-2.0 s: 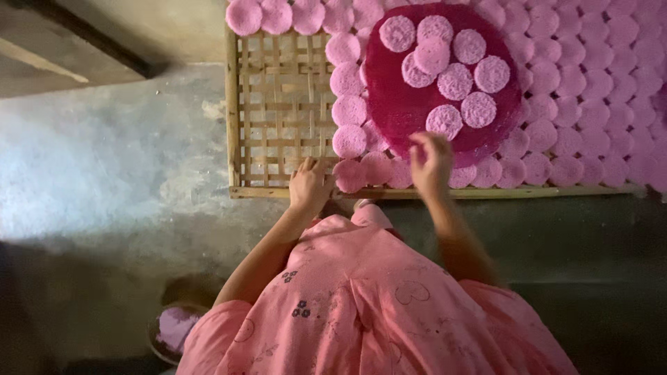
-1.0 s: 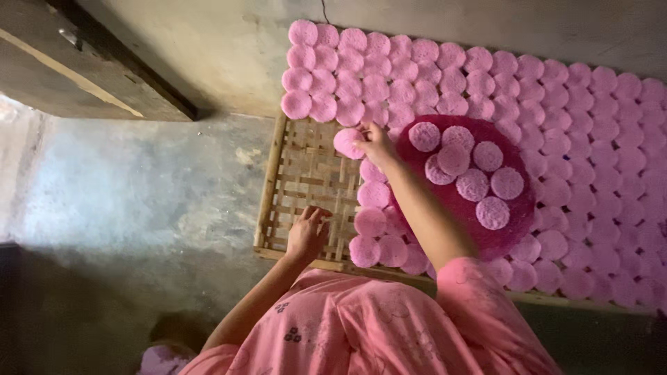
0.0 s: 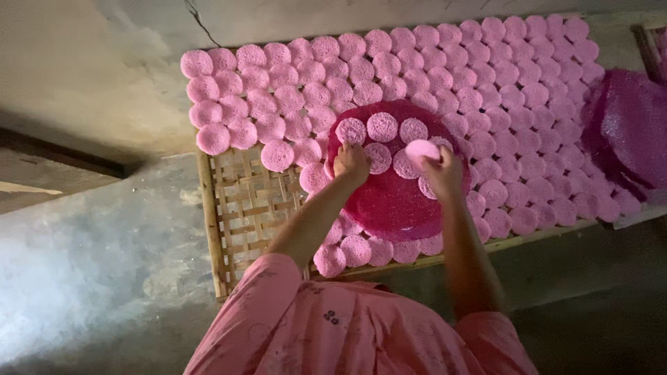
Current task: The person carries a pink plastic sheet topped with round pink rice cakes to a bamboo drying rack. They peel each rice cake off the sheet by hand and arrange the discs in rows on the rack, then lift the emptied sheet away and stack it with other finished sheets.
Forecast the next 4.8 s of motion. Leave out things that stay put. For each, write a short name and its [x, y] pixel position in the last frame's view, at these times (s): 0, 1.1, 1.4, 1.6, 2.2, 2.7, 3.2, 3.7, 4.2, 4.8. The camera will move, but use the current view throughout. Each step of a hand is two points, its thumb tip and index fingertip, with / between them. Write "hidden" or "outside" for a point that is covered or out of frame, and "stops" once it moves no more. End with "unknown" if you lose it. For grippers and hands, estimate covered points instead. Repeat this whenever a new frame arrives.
round pink rice cake: [422, 153] [244, 153] stops
round pink rice cake: [376, 158] [216, 219] [211, 186] [215, 166] [216, 160] stops
round pink rice cake: [351, 131] [351, 131] [351, 131] [351, 131] [351, 131] [346, 127] [284, 121] [240, 207] [259, 178] [258, 183]
round pink rice cake: [382, 127] [382, 127] [382, 127] [382, 127] [382, 127] [389, 111] [335, 141] [287, 177] stops
left hand: [370, 158]/[359, 146] [217, 219]/[212, 215] [224, 195]/[211, 184] [214, 206]/[200, 192] [260, 204]/[256, 190] [351, 130]/[354, 117] [277, 112]/[278, 102] [233, 196]/[235, 189] [236, 191]/[231, 178] [253, 204]/[250, 195]
right hand: [415, 153]/[426, 145] [244, 144]/[239, 129] [213, 165]/[212, 170] [208, 158]/[204, 147] [316, 134]/[317, 117] [395, 96]/[392, 99] [335, 133]/[335, 121] [287, 170]/[286, 154] [259, 173]/[258, 165] [332, 151]/[333, 136]

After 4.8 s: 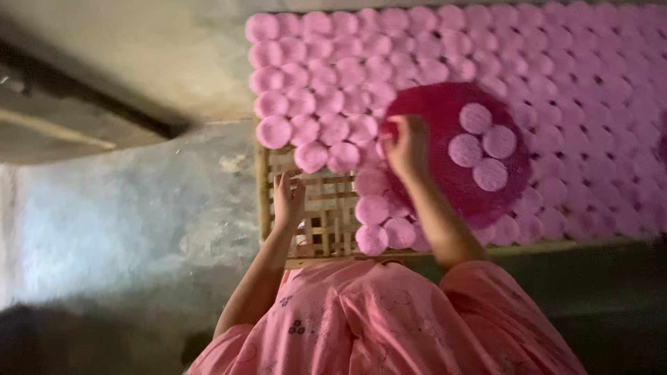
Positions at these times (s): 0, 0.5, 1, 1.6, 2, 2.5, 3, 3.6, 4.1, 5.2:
round pink rice cake: [499, 142] [503, 139] [518, 119] [277, 157] [280, 157] [287, 160] stops
round pink rice cake: [465, 150] [468, 153] [456, 173] [271, 214] [266, 203] [343, 194] [351, 186] stops
round pink rice cake: [490, 174] [490, 174] [490, 174] [490, 174] [490, 174] [490, 174] [490, 174] [531, 183] [534, 200] [352, 204]
round pink rice cake: [475, 118] [475, 118] [475, 118] [475, 118] [475, 118] [475, 118] [475, 118] [475, 118] [510, 138] [314, 242]
left hand: [305, 179]/[302, 169] [458, 150]/[446, 134] [443, 171]/[442, 155] [278, 210]/[271, 204] [274, 201]/[269, 193] [329, 217]/[327, 206] [332, 222]/[333, 213] [466, 126]/[454, 116] [504, 129]/[499, 116] [310, 240]/[306, 226]
right hand: [390, 133]/[395, 117] [494, 134]/[501, 127] [526, 112]/[524, 103] [276, 148]/[271, 134] [285, 159]/[288, 148] [348, 190]/[346, 174] [409, 173]/[417, 160] [539, 181]/[540, 177] [558, 196]/[545, 188] [359, 199]/[358, 185]

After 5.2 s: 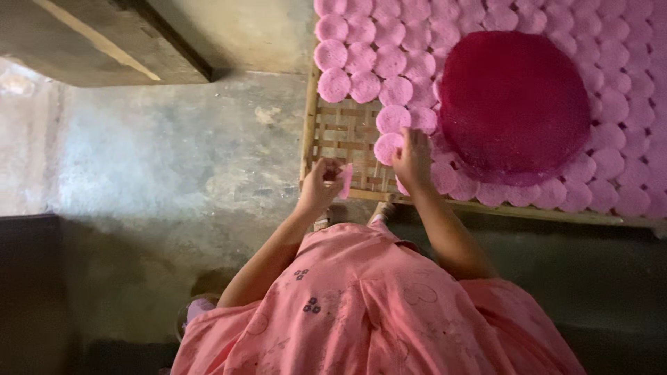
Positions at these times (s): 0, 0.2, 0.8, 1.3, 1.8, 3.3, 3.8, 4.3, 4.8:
dark red plastic sheet: [514, 106] [514, 106] [514, 106] [514, 106] [614, 80] outside stops
round pink rice cake: [345, 180] [359, 167] [383, 184] stops
round pink rice cake: hidden hidden hidden hidden [457, 102] [358, 111] stops
round pink rice cake: hidden hidden hidden hidden [470, 136] [470, 136] [469, 142] [366, 138] [359, 142]
left hand: [340, 179]/[339, 165] [361, 175]/[359, 159] [348, 184]/[346, 171] [351, 183]/[351, 172] [409, 156]/[409, 143] [348, 160]/[343, 140] [370, 148]/[368, 130] [332, 142]/[328, 127] [349, 148]/[342, 134]
right hand: [397, 145]/[400, 128] [389, 148]/[378, 156] [389, 181]/[390, 168] [438, 151]/[457, 132] [666, 104]/outside [359, 108]/[355, 93] [474, 149]/[480, 134] [371, 148]/[371, 142] [478, 150]/[481, 137]

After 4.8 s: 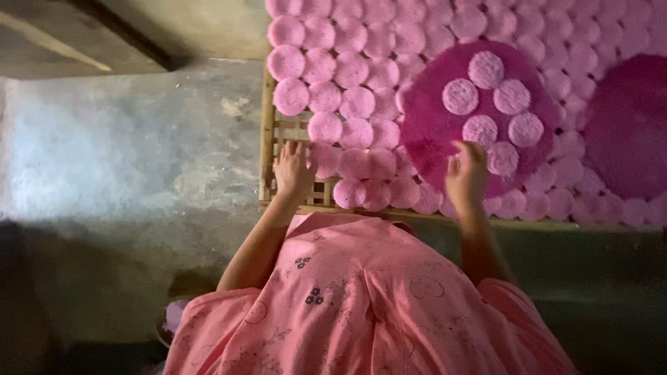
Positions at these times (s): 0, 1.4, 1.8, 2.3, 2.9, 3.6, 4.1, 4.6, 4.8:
round pink rice cake: [479, 131] [478, 132] [492, 133] [490, 95] [288, 120] [290, 126] stops
round pink rice cake: [460, 97] [460, 97] [453, 98] [428, 107] [238, 162] [287, 160] stops
round pink rice cake: [502, 158] [502, 158] [502, 158] [502, 158] [502, 158] [502, 158] [502, 158] [507, 155] [533, 162]
left hand: [314, 156]/[306, 142] [354, 147]/[357, 134] [447, 101]/[443, 79] [420, 103]/[417, 93] [237, 155]/[236, 150] [261, 148]/[258, 138] [266, 154]/[263, 144] [273, 150]/[272, 142] [260, 147]/[257, 139]
right hand: [443, 157]/[446, 145] [450, 139]/[463, 125] [502, 129]/[510, 119] [487, 98]/[496, 84] [294, 111]/[291, 99] [295, 154]/[295, 141] [344, 137]/[352, 119] [498, 150]/[507, 152] [538, 151]/[543, 150]

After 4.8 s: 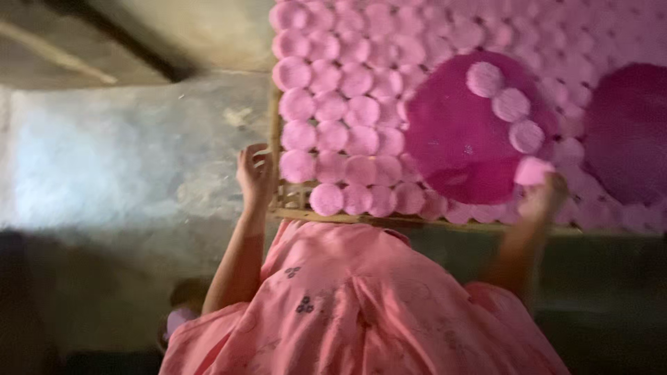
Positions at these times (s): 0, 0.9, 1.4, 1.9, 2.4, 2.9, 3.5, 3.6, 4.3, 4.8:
dark red plastic sheet: [631, 133] [631, 133] [631, 133] [631, 133] [631, 133] [631, 133] [631, 133] [611, 131] outside outside
magenta plastic sheet: [480, 127] [480, 127] [480, 127] [456, 136] [489, 157] outside outside stops
round pink rice cake: [533, 171] [293, 193] hidden hidden hidden hidden hidden hidden hidden hidden
round pink rice cake: [484, 79] [484, 79] [484, 79] [471, 84] [503, 115] outside outside stops
round pink rice cake: [511, 105] [511, 105] [511, 105] [496, 109] [528, 136] outside outside stops
round pink rice cake: [526, 136] [526, 136] [526, 136] [507, 141] [539, 160] outside outside stops
left hand: [268, 157]/[265, 148] [256, 174]/[256, 165] [314, 154]/[316, 144] [391, 138]/[382, 117] [462, 118]/[470, 105] outside [580, 165]/[581, 143] [571, 165]/[569, 144] [574, 169]/[578, 155] [577, 165]/[580, 154]
right hand: [537, 160]/[542, 159] [305, 192]/[302, 174] [477, 146]/[494, 140] [532, 123]/[537, 125] [568, 139]/[569, 136] outside [665, 132]/outside outside outside outside

